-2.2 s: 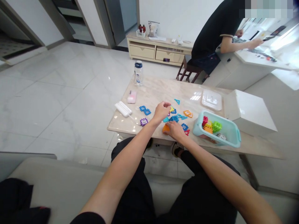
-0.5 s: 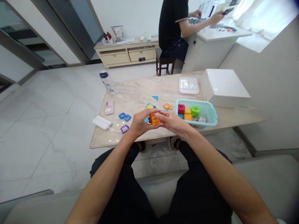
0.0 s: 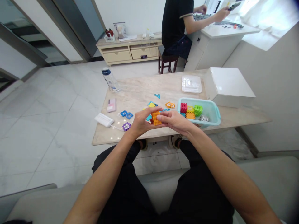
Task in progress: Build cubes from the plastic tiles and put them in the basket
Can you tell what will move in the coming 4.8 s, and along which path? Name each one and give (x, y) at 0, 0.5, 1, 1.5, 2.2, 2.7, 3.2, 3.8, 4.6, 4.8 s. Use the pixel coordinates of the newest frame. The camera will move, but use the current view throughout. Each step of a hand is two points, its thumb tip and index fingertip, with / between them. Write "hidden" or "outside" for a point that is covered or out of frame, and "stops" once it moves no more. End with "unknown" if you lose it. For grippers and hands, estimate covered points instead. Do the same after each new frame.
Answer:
orange tile stack: (156, 118) (158, 122) (161, 111) (155, 111) (153, 113) (152, 114) (154, 111) (156, 112) (154, 110) (152, 111)
left hand: (165, 127)/(162, 110) (166, 127)/(165, 115) (147, 108)/(145, 103) (160, 115)/(157, 110) (159, 114)/(158, 112) (158, 114)/(158, 116) (158, 113)/(157, 109) (154, 111)/(156, 110) (158, 115)/(158, 110) (157, 114)/(155, 110)
right hand: (156, 118)/(155, 119) (154, 123)/(153, 123) (156, 118)/(159, 107) (156, 115)/(153, 105) (153, 117)/(149, 108) (152, 116)/(148, 108) (154, 115)/(152, 105) (156, 115)/(153, 105) (154, 117)/(151, 107) (152, 116)/(148, 106)

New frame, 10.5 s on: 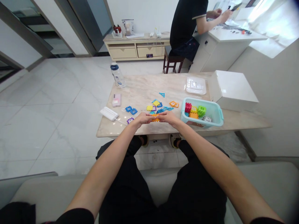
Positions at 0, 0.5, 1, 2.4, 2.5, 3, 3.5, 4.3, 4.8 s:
orange tile with white center: (173, 103) (173, 103) (173, 103) (173, 103) (173, 103) (173, 103) (171, 103) (173, 97) (160, 103)
orange tile with white center: (177, 105) (177, 105) (177, 105) (177, 105) (177, 105) (177, 105) (174, 103) (175, 98) (162, 103)
left hand: (158, 118)/(156, 119) (157, 124)/(152, 123) (156, 123)/(151, 123) (155, 122)/(151, 117) (155, 121)/(151, 116) (162, 106)/(163, 103) (172, 106)/(172, 100) (175, 100)/(172, 97) (159, 102)/(160, 104)
right hand: (156, 117)/(156, 117) (154, 123)/(155, 123) (155, 123)/(156, 123) (164, 107)/(163, 108) (165, 105)/(163, 107) (203, 92)/(200, 90) (211, 98)/(208, 96) (199, 99)/(196, 98) (158, 108)/(159, 98)

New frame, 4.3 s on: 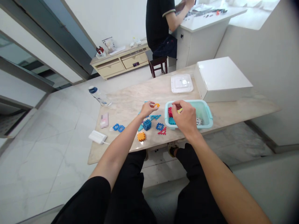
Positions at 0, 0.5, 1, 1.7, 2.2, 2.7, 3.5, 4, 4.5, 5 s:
orange tile with white center: (156, 106) (135, 121) (127, 120) (129, 119) (124, 120) stops
orange tile with white center: (158, 106) (136, 121) (131, 117) (138, 115) (134, 117) (131, 120) (129, 121) (128, 124) (127, 122) (126, 121)
left hand: (159, 108)/(156, 105) (133, 120)/(136, 122) (123, 118)/(129, 118) (131, 120)/(128, 117) (125, 121)/(127, 120) (126, 121)/(126, 120) (128, 124)/(132, 123) (127, 125)/(133, 126) (126, 125)/(132, 124) (126, 126)/(132, 121)
right hand: (174, 107)/(172, 106) (133, 128)/(133, 116) (129, 118)/(133, 123) (133, 117)/(137, 117) (131, 119)/(137, 119) (128, 123)/(134, 117) (128, 125)/(128, 118) (129, 128)/(124, 119) (129, 128)/(124, 117) (128, 127)/(124, 116)

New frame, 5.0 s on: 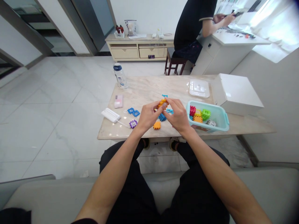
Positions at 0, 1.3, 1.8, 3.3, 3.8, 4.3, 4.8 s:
left hand: (165, 107)/(167, 105) (161, 100)/(161, 96) (163, 101)/(163, 98) (165, 104)/(164, 100) stops
right hand: (163, 109)/(163, 98) (167, 103)/(167, 95) (170, 99)/(167, 99) (163, 109)/(161, 97) (163, 108)/(163, 97) (163, 108)/(162, 97) (160, 111)/(162, 96)

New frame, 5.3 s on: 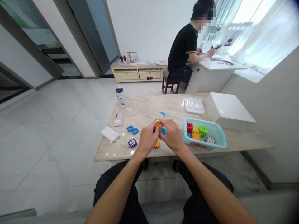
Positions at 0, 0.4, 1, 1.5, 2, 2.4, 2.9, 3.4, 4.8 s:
orange tile with white center: (158, 123) (165, 120) (162, 130) (161, 130) (159, 125) (161, 128) (157, 123) (159, 124) (157, 143)
orange tile with white center: (159, 124) (166, 121) (163, 132) (162, 132) (160, 125) (162, 128) (158, 124) (160, 125) (158, 143)
left hand: (160, 127)/(162, 123) (156, 126)/(159, 122) (163, 134)/(165, 123) (163, 134)/(165, 125) (163, 131)/(159, 121) (165, 133)/(162, 123) (161, 129)/(157, 117) (162, 133)/(159, 119) (131, 118)/(134, 117)
right hand: (160, 129)/(158, 120) (161, 124)/(162, 121) (161, 127)/(157, 130) (162, 127)/(158, 133) (168, 118)/(161, 124) (166, 119)/(160, 127) (161, 125)/(157, 127) (162, 126)/(158, 127) (159, 143)/(160, 144)

